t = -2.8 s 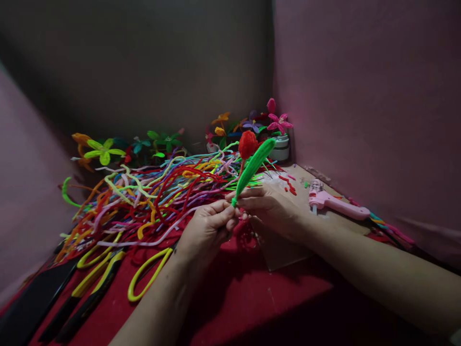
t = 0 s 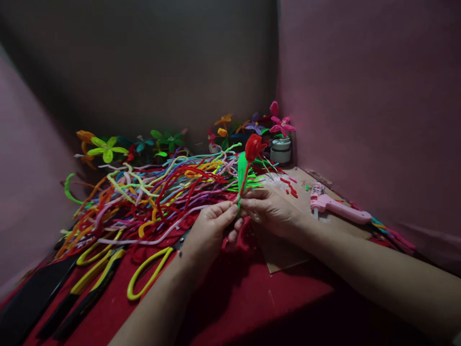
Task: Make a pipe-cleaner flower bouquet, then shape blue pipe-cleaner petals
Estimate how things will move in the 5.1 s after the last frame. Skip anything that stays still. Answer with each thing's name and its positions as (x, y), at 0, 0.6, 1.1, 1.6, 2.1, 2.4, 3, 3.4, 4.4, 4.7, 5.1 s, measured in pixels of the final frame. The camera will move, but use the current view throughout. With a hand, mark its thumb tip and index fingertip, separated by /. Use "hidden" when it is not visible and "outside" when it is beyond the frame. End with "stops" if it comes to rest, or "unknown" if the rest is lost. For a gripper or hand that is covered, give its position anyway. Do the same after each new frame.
red pipe-cleaner tulip with green leaf: (246, 171) (249, 174) (247, 172) (249, 175) (250, 171) (251, 170) (253, 174) (250, 174) (246, 166) (255, 169) (248, 171)
left hand: (242, 206)/(244, 218) (242, 214)/(235, 208) (240, 205)/(241, 215) (245, 209)/(243, 219) (242, 204)/(240, 215) (243, 210)/(244, 217) (242, 217)/(244, 226) (243, 211)/(244, 214) (239, 211)/(241, 218) (242, 205)/(243, 211) (240, 203)/(240, 213)

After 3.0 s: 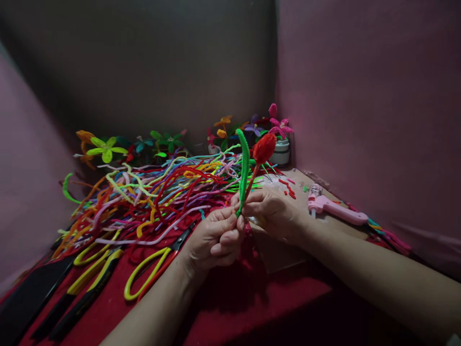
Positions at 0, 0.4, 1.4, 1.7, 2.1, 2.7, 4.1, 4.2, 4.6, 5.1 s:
red pipe-cleaner tulip with green leaf: (251, 175) (249, 175) (244, 167) (253, 170) (246, 172) (247, 174) (245, 173) (244, 174) (245, 174) (247, 172)
left hand: (240, 217)/(242, 226) (241, 212)/(242, 215) (237, 212)/(239, 219) (240, 205)/(241, 211) (239, 204)/(238, 213) (240, 213)/(240, 218) (238, 210)/(240, 219) (239, 209)/(241, 218) (239, 212)/(242, 215) (238, 209)/(240, 212)
right hand: (243, 211)/(243, 213) (240, 202)/(242, 204) (239, 205)/(237, 207) (241, 201)/(242, 207) (239, 206)/(239, 208) (241, 209)/(238, 204) (241, 209)/(240, 203) (242, 208)/(244, 205) (239, 204)/(241, 207) (238, 205)/(239, 210)

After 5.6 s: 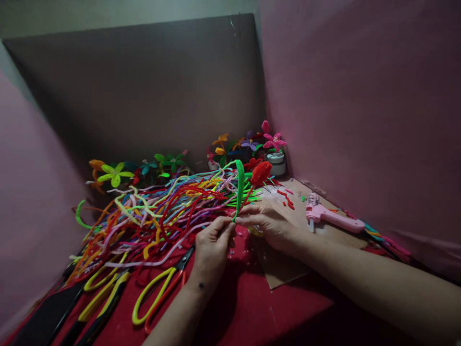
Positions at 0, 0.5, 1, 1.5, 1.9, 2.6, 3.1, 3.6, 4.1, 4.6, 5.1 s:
left hand: (235, 225)/(239, 226) (236, 223)/(238, 229) (239, 226)/(241, 239) (239, 230)/(236, 222) (237, 227)/(242, 231) (235, 227)/(237, 237) (237, 220)/(242, 231) (239, 231)/(239, 232) (235, 224)/(235, 237) (237, 223)/(238, 232) (242, 227)/(238, 221)
right hand: (238, 224)/(237, 219) (238, 222)/(237, 223) (239, 226)/(240, 228) (238, 219)/(238, 220) (237, 219)/(237, 225) (239, 223)/(239, 230) (239, 215)/(241, 220) (236, 218)/(239, 223) (233, 223)/(234, 226) (238, 221)/(230, 219) (239, 216)/(239, 214)

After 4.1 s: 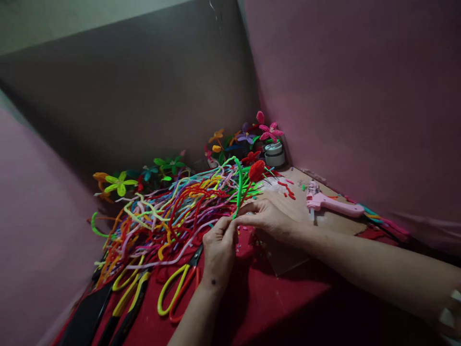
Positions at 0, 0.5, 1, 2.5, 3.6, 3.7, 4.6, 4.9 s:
red pipe-cleaner tulip with green leaf: (244, 188) (240, 184) (243, 185) (250, 185) (242, 185) (239, 191) (229, 204) (233, 207)
left hand: (238, 222)/(239, 233) (239, 222)/(241, 229) (245, 224)/(241, 217) (242, 222)/(243, 222) (235, 216)/(237, 220) (235, 218)/(233, 216) (238, 229)/(236, 234) (242, 235)/(241, 242)
right hand: (235, 222)/(236, 224) (240, 219)/(233, 218) (240, 215)/(241, 213) (241, 216)/(241, 216) (240, 218)/(240, 223) (237, 223)/(239, 225) (239, 247)/(236, 245) (245, 255)/(237, 256)

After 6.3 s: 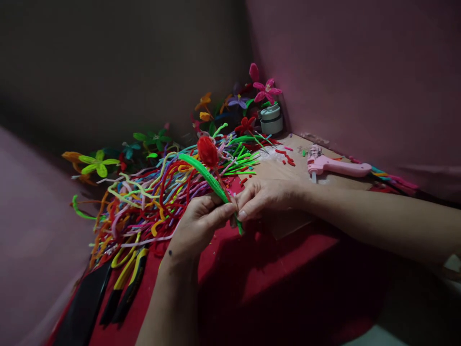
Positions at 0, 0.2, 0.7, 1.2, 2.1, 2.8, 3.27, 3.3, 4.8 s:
red pipe-cleaner tulip with green leaf: (217, 180) (218, 170) (233, 160) (221, 169) (225, 177) (223, 171) (222, 175) (222, 175) (214, 183)
left hand: (238, 206)/(234, 217) (229, 192)/(231, 203) (235, 193)/(229, 196) (233, 191)/(229, 196) (237, 203)/(233, 213) (233, 191)/(229, 201) (236, 193)/(228, 206) (236, 193)/(229, 206) (236, 204)/(225, 219)
right hand: (242, 219)/(249, 224) (237, 208)/(241, 216) (236, 187)/(244, 195) (235, 201)/(235, 208) (238, 217)/(242, 224) (237, 203)/(242, 210) (241, 205)/(235, 213) (241, 205)/(235, 214) (241, 214)/(244, 221)

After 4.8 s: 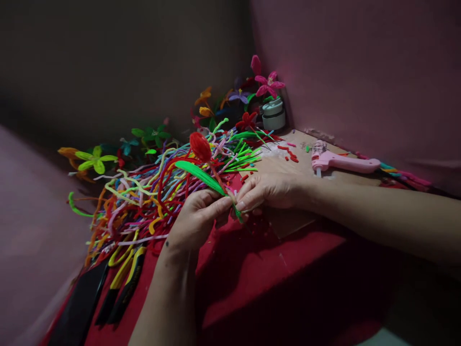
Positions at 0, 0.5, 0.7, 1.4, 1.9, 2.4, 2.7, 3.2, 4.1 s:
red pipe-cleaner tulip with green leaf: (213, 178) (216, 172) (218, 167) (214, 160) (214, 168) (213, 171) (208, 169) (207, 173) (206, 173)
left hand: (236, 200)/(224, 216) (225, 183)/(229, 195) (226, 183)/(227, 197) (233, 190)/(227, 193) (233, 191)/(230, 202) (229, 193)/(225, 204) (230, 192)/(233, 196) (231, 189)/(226, 203) (229, 191)/(229, 199)
right hand: (241, 211)/(245, 218) (236, 201)/(234, 205) (237, 197)/(240, 201) (233, 195)/(237, 203) (233, 203)/(236, 211) (235, 210)/(245, 215) (235, 209)/(241, 213) (232, 202)/(237, 209) (235, 206)/(240, 212)

